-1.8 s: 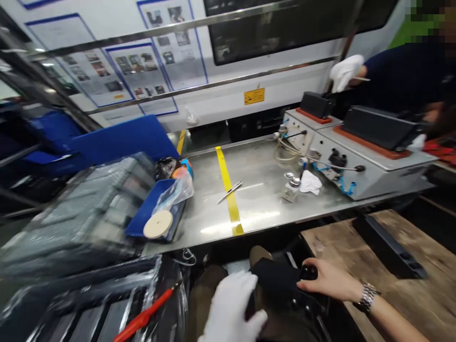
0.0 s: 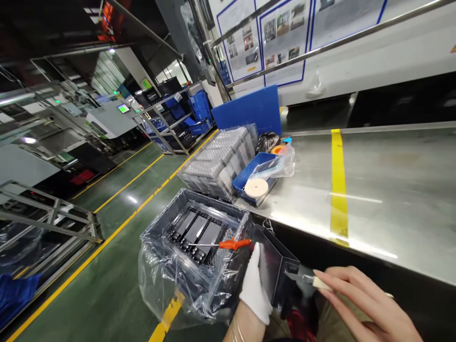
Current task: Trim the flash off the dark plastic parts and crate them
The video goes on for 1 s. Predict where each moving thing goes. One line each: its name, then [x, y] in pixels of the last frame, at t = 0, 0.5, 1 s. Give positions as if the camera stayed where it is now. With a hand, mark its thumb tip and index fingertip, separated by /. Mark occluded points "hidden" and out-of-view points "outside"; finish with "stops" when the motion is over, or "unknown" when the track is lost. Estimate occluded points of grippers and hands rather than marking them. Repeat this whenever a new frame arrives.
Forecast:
dark plastic housing part: [279, 276] [264, 270] [275, 288]
slim metal trimming knife: [317, 282] [319, 274] [321, 266]
left hand: [260, 242]/[277, 247] [243, 242]/[255, 244] [248, 255]/[263, 249]

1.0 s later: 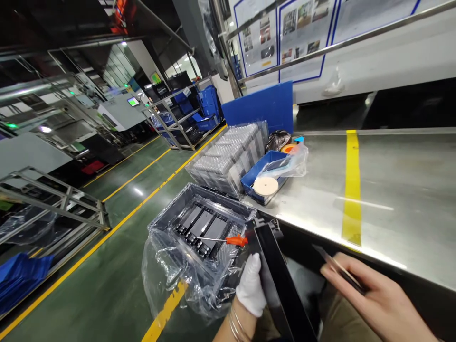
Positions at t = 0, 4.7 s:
dark plastic housing part: [283, 288] [289, 297]
slim metal trimming knife: [341, 270] [309, 264]
left hand: [256, 253]/[271, 249] [272, 269]/[274, 253]
right hand: [319, 271]/[322, 276] [328, 281]/[308, 272]

